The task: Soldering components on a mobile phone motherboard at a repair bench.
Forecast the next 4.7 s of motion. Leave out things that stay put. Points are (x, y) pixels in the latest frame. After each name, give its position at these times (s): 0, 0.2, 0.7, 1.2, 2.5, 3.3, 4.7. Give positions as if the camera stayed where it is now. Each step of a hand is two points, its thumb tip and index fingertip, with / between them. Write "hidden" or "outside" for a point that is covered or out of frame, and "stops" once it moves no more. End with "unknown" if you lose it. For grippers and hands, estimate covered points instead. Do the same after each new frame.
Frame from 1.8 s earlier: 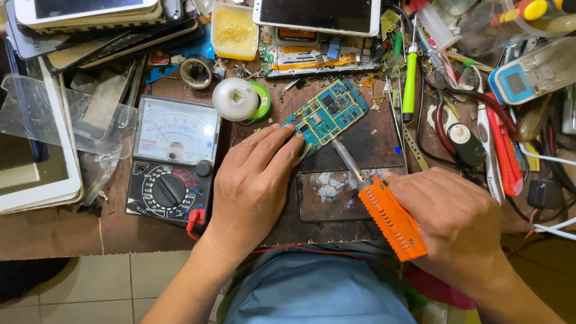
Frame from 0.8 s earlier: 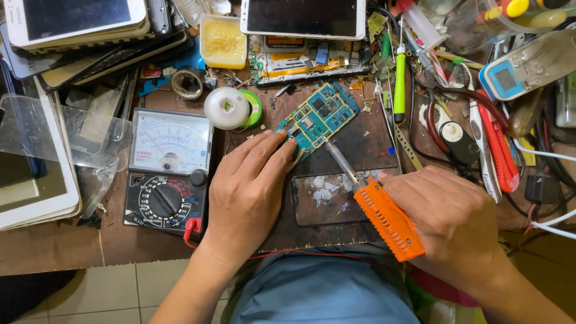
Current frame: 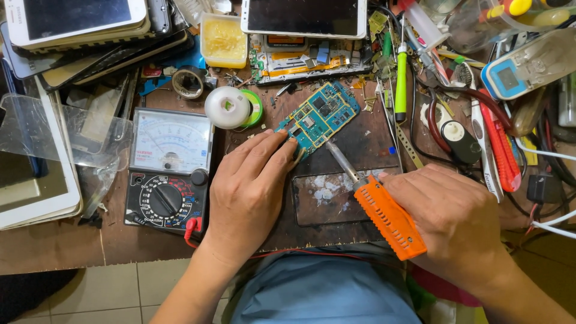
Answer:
orange soldering gun: (386, 212) (386, 214) (387, 212) (404, 218) (403, 191) (445, 108) (422, 103)
blue phone motherboard: (319, 120) (319, 119) (319, 119) (319, 125) (315, 126) (305, 122) (303, 122)
left hand: (288, 156)/(293, 143) (288, 155)/(294, 142) (288, 155)/(294, 142) (288, 157)/(294, 144) (296, 155)/(284, 136) (288, 154)/(278, 135) (288, 154)/(278, 136)
right hand: (385, 191)/(383, 189) (385, 192)/(382, 186) (385, 189)/(380, 184) (397, 197)/(388, 191) (393, 185)/(396, 163) (421, 120)/(500, 78) (408, 116)/(461, 76)

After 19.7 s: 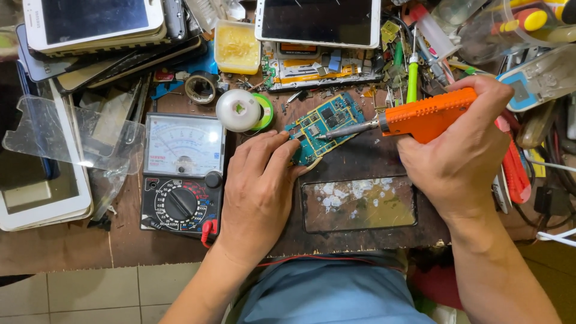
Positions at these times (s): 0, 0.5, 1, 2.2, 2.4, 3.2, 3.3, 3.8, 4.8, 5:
orange soldering gun: (422, 116) (420, 118) (420, 118) (455, 139) (449, 119) (435, 114) stops
blue phone motherboard: (324, 129) (325, 129) (324, 128) (316, 131) stops
left hand: (296, 160)/(295, 143) (297, 160)/(295, 143) (297, 160)/(295, 143) (307, 166)/(297, 152) stops
right hand: (414, 127)/(464, 93) (412, 124)/(463, 93) (411, 127)/(464, 93) (427, 141)/(500, 108) (431, 132)/(491, 90) (432, 130)/(478, 85) (430, 130)/(477, 86) (425, 125)/(473, 86) (430, 128)/(480, 86) (429, 130)/(480, 87)

